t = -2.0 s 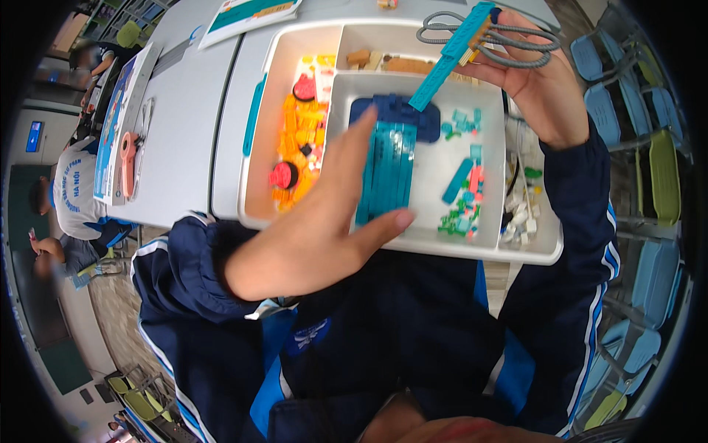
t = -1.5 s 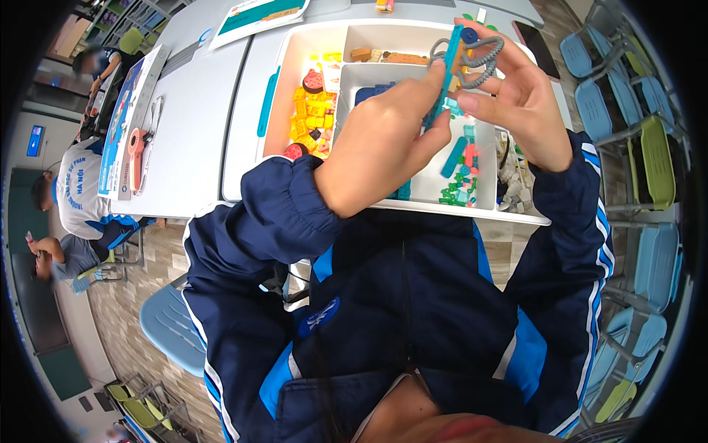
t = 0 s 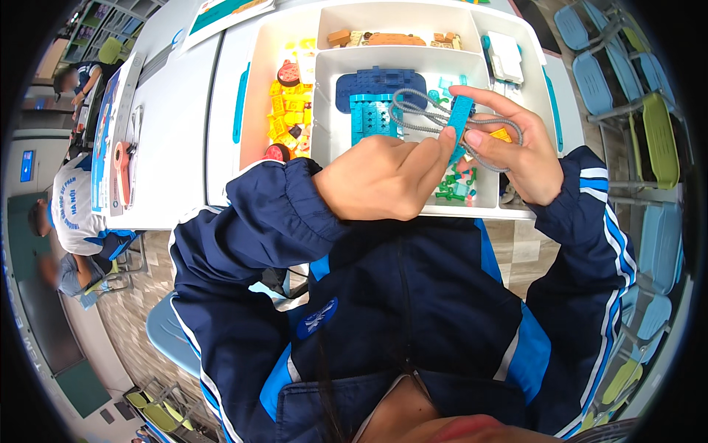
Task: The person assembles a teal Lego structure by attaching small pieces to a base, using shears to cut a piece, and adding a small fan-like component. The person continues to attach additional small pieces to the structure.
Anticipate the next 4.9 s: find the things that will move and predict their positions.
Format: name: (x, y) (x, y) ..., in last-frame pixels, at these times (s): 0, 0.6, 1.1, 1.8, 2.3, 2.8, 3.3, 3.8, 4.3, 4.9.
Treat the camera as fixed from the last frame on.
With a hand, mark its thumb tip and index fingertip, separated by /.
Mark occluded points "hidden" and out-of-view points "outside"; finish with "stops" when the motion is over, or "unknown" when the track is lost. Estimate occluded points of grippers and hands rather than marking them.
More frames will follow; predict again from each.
long teal Lego plate: (459, 116) (463, 112) (457, 88) (404, 23) outside (349, 3) (394, 16) (388, 8) (402, 4) (421, 9)
grey looped cord with orange bricks: (465, 122) (480, 127) (498, 132) outside (413, 18) (409, 30) (390, 38) stops
left hand: (420, 163)/(452, 133) (413, 148)/(451, 115) (452, 110)/(457, 91) outside (391, 2)/outside outside/(370, 9) (392, 23)/(398, 15) (384, 9)/(385, 1) outside/(375, 4) (381, 11)/(392, 6)
right hand: (470, 134)/(451, 93) (485, 120)/(461, 94) (503, 104)/(463, 94) outside (415, 4)/(408, 3) (405, 20)/(396, 18) (408, 24)/(397, 16) (414, 27)/(400, 17) (411, 16)/outside (421, 9)/(406, 1)

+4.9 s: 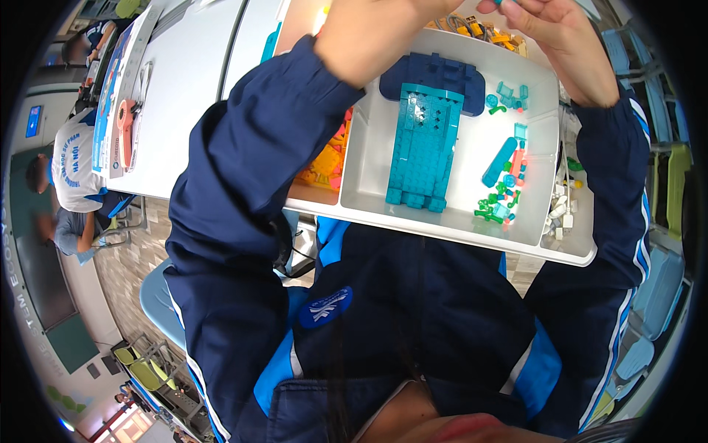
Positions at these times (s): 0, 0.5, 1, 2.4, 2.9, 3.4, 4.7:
long teal Lego plate: (498, 2) (484, 93) (452, 111) (446, 129) (451, 130) hidden hidden
short teal Lego plate: hidden (417, 79) hidden (409, 115) hidden hidden hidden
large teal Lego base structure: (424, 146) (424, 146) (424, 146) (424, 146) (424, 146) (429, 148) (496, 68)
left hand: outside (413, 106)/(425, 72) (423, 121)/(422, 105) (421, 126)/(430, 83) (410, 149)/(437, 78) (412, 152)/(444, 75) (504, 90)/outside
right hand: (500, 3)/outside (487, 82)/(467, 49) (456, 101)/(450, 92) (450, 152)/(443, 79) (457, 153)/(449, 95) (452, 168)/(457, 67) (519, 55)/outside

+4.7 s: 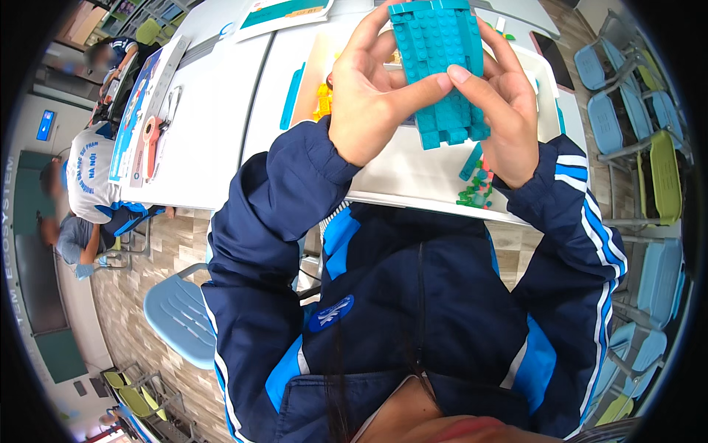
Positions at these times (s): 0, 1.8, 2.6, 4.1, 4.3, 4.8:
large teal Lego base structure: (440, 72) (431, 103) (442, 96) (420, 81) (425, 88) (411, 121)
small teal Lego piece: hidden hidden (491, 114) (475, 102) (475, 113) (452, 171)
left hand: (452, 87)/outside (425, 62)/(421, 61) (434, 69)/(435, 66) (423, 54)/(425, 43) (421, 55)/(427, 48) (419, 88)/(409, 70)
right hand: (458, 66)/(463, 21) (430, 86)/(440, 52) (494, 49)/(454, 60) (484, 110)/(473, 98) (480, 116)/(462, 105) (500, 146)/(468, 103)

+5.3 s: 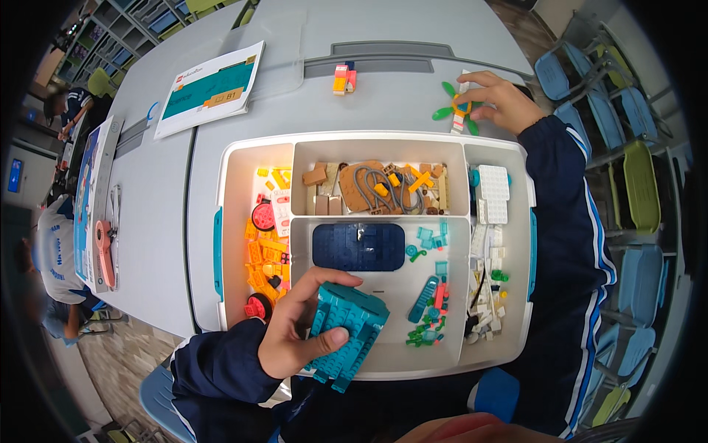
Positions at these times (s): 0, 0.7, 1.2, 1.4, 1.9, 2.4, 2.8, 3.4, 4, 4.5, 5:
large teal Lego base structure: (346, 332) (343, 313) (350, 308) (348, 314) (345, 318) (348, 304) (349, 307) (348, 312) (355, 295) stops
small teal Lego piece: hidden hidden hidden hidden hidden hidden hidden (411, 335) (397, 359) (404, 332) (405, 334)
Lego fan with green blades and white beam: (460, 109) (462, 104) (463, 99) (464, 97) (467, 94) hidden hidden hidden (459, 124) stops
left hand: (352, 333)/(353, 278) (350, 309)/(337, 246) (361, 313)/(343, 247) (349, 311)/(341, 251) (340, 303)/(342, 259) (341, 314)/(336, 257) (340, 320)/(339, 257) (280, 269)/(317, 248) (319, 267)/(341, 238) (313, 265)/(339, 246) (316, 264)/(338, 235)
right hand: (476, 111)/(458, 96) (467, 111)/(467, 96) (470, 106)/(468, 95) (468, 104)/(470, 95) (477, 99)/(473, 91) (472, 107)/(471, 98) (468, 103)/(466, 92) (482, 308)/(454, 279) (399, 353)/(399, 343) (420, 318)/(404, 327) (407, 317)/(393, 321)

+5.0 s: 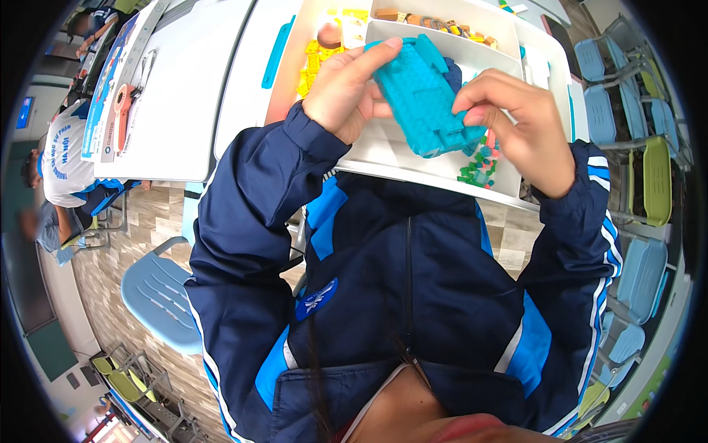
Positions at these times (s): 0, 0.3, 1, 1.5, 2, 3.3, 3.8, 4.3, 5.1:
small teal Lego piece: (473, 131) (480, 94) (464, 146) hidden hidden (466, 146) hidden hidden (485, 99)
left hand: (395, 43)/(408, 45) (390, 37)/(409, 46) (401, 43)/(415, 52) (400, 47)/(413, 53) (404, 46)/(426, 52) (401, 32)/(424, 41) (403, 37)/(423, 45) (406, 42)/(418, 49) (396, 33)/(427, 47)
right hand: (475, 114)/(465, 106) (485, 98)/(482, 86) (455, 134)/(449, 122) (456, 140)/(442, 132) (452, 141)/(442, 137) (463, 136)/(453, 118) (464, 137)/(450, 127) (459, 136)/(449, 135) (487, 103)/(489, 89)

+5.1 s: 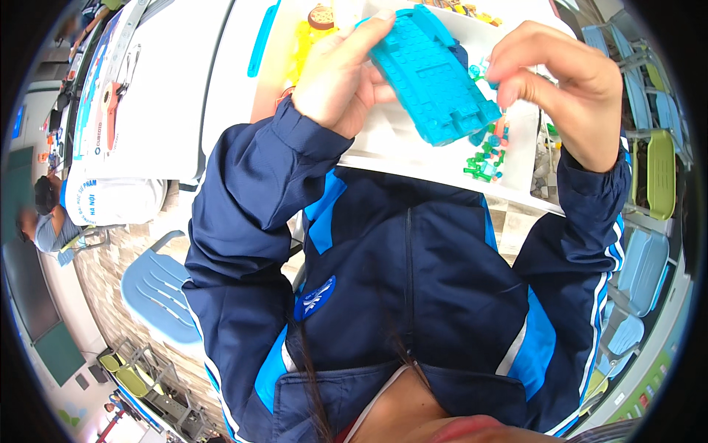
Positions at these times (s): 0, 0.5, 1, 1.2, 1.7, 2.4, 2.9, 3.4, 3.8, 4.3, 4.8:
large teal Lego base structure: (429, 75) (423, 77) (421, 84) (427, 83) (412, 74) (426, 100) (430, 113) (430, 104) stops
small teal Lego piece: (493, 84) (482, 106) (476, 125) (482, 121) (457, 119) (368, 135) (368, 135) (368, 135) (368, 135) (368, 135) hidden
Lego fan with green blades and white beam: hidden hidden hidden hidden hidden outside outside outside outside (454, 40) (456, 51)
left hand: (391, 10)/(427, 26) (378, 13)/(417, 25) (381, 18)/(418, 32) (382, 17)/(419, 33) (365, 12)/(396, 18) (428, 89)/(432, 54) (434, 81)/(440, 65) (423, 62)/(428, 38) outside outside/(483, 48) (468, 40)/(472, 71)
right hand: (498, 90)/(500, 74) (492, 109)/(484, 94) (496, 127)/(487, 122) (504, 133)/(489, 113) (466, 130)/(443, 84) (513, 1)/outside (518, 1)/outside outside outside (474, 61)/(466, 17) (485, 60)/(465, 24)

